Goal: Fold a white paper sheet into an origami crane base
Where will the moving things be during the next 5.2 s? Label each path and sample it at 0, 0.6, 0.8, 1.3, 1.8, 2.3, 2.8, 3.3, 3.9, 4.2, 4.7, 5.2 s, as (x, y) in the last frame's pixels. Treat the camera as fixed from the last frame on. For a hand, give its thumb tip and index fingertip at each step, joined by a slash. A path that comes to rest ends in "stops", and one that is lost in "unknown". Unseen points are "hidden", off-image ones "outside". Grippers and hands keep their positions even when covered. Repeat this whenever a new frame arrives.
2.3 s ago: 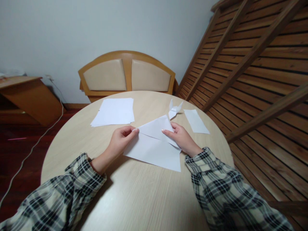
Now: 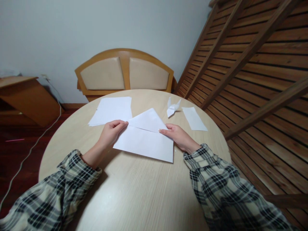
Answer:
white paper sheet with triangular fold: (146, 135) (146, 133) (146, 133) (145, 129) (145, 128) (143, 127) (144, 131) (154, 141) (150, 135) (150, 135) (150, 134) (153, 142)
left hand: (129, 124)/(127, 129) (129, 125)/(126, 128) (128, 124)/(127, 128) (126, 122)/(126, 125) (125, 121)/(124, 125) (124, 118)/(123, 122) (127, 121)/(126, 125) (138, 130)/(138, 134) (132, 125)/(131, 129) (132, 125)/(130, 129) (132, 123)/(130, 128) (136, 129)/(135, 133)
right hand: (158, 131)/(157, 131) (159, 130)/(158, 129) (158, 130)/(158, 128) (163, 124)/(162, 128) (163, 125)/(167, 131) (163, 123)/(164, 130) (160, 131)/(160, 132) (158, 134)/(156, 131) (163, 123)/(163, 132) (163, 124)/(170, 132) (164, 122)/(172, 131) (159, 133)/(158, 130)

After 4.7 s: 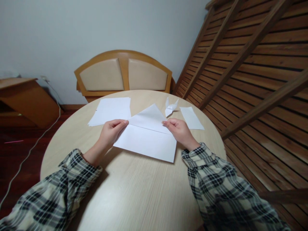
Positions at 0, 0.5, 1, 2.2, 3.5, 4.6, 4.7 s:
white paper sheet with triangular fold: (148, 133) (151, 141) (154, 144) (152, 141) (155, 146) (149, 146) (149, 146)
left hand: (130, 123)/(128, 128) (134, 129)/(134, 132) (137, 132)/(138, 136) (136, 129)/(135, 133) (138, 132)/(138, 136) (130, 134)/(128, 139) (127, 135)/(127, 139)
right hand: (162, 122)/(170, 130) (157, 132)/(156, 129) (156, 130)/(157, 128) (164, 119)/(160, 124) (167, 117)/(168, 126) (157, 125)/(166, 134) (157, 125)/(165, 134)

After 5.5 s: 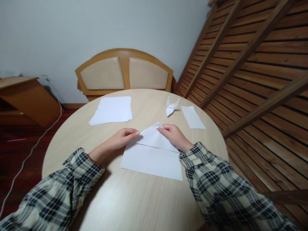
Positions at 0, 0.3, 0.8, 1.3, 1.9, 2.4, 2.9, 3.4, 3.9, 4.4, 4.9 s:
white paper sheet with triangular fold: (152, 152) (152, 159) (152, 157) (154, 159) (152, 166) (152, 165) (154, 152) (156, 145) (157, 142) stops
left hand: (141, 133)/(140, 141) (145, 137)/(141, 144) (145, 135)/(139, 143) (146, 137)/(140, 145) (147, 137)/(140, 145) (146, 135)/(139, 144) (145, 135)/(139, 143) (146, 137)/(143, 139) (144, 133)/(143, 138) (142, 131)/(143, 136) (142, 130)/(141, 136)
right hand: (156, 128)/(160, 136) (150, 134)/(156, 141) (153, 130)/(159, 138) (155, 130)/(157, 136) (153, 129)/(155, 140) (150, 136)/(154, 142) (158, 128)/(162, 135) (163, 123)/(163, 129) (165, 122)/(165, 127) stops

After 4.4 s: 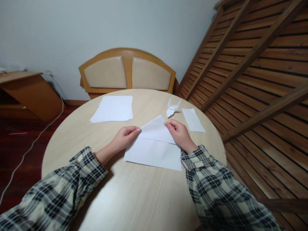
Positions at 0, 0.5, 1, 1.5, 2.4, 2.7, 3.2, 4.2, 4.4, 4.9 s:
white paper sheet with triangular fold: (155, 143) (155, 143) (150, 140) (150, 142) (153, 152) (155, 157) (152, 168) (155, 146) (156, 144) (156, 143)
left hand: (142, 131)/(142, 136) (142, 130)/(140, 137) (137, 128)/(136, 134) (137, 129)/(136, 134) (142, 135)/(139, 142) (143, 138)/(141, 144) (148, 145)/(142, 150) (140, 133)/(138, 138) (139, 133)/(136, 138) (138, 133)/(136, 136)
right hand: (165, 123)/(165, 128) (165, 123)/(165, 128) (163, 125)/(166, 133) (162, 126)/(165, 134) (159, 128)/(162, 134) (160, 127)/(163, 134) (153, 134)/(160, 141) (159, 128)/(161, 134) (161, 126)/(164, 132) (163, 124)/(165, 130)

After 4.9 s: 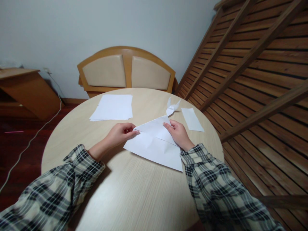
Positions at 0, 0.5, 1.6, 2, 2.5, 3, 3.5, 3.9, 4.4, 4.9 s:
white paper sheet with triangular fold: (156, 142) (154, 143) (150, 143) (147, 138) (141, 129) (142, 136) (143, 137) (146, 133) (147, 129) (150, 128)
left hand: (139, 132)/(136, 135) (138, 129)/(135, 133) (141, 130)/(138, 136) (137, 126)/(135, 131) (130, 120)/(128, 123) (132, 128)/(132, 125) (137, 136)/(145, 135) (132, 123)/(140, 133) (137, 136)/(136, 135) (136, 129)/(135, 131)
right hand: (163, 123)/(164, 128) (162, 124)/(165, 131) (159, 128)/(167, 136) (166, 121)/(166, 129) (160, 131)/(159, 119) (159, 136)/(156, 135) (160, 138)/(155, 137) (159, 134)/(159, 133) (160, 131)/(165, 134) (161, 130)/(164, 133)

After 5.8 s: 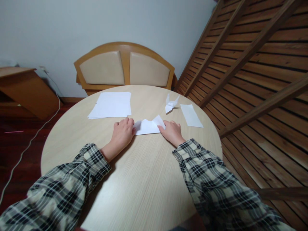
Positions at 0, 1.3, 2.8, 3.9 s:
left hand: (134, 128)/(134, 124) (146, 140)/(152, 134) (135, 142)/(140, 134) (147, 143)/(148, 134)
right hand: (159, 126)/(161, 127) (160, 126)/(164, 118) (156, 139)/(151, 133) (155, 139)/(151, 132)

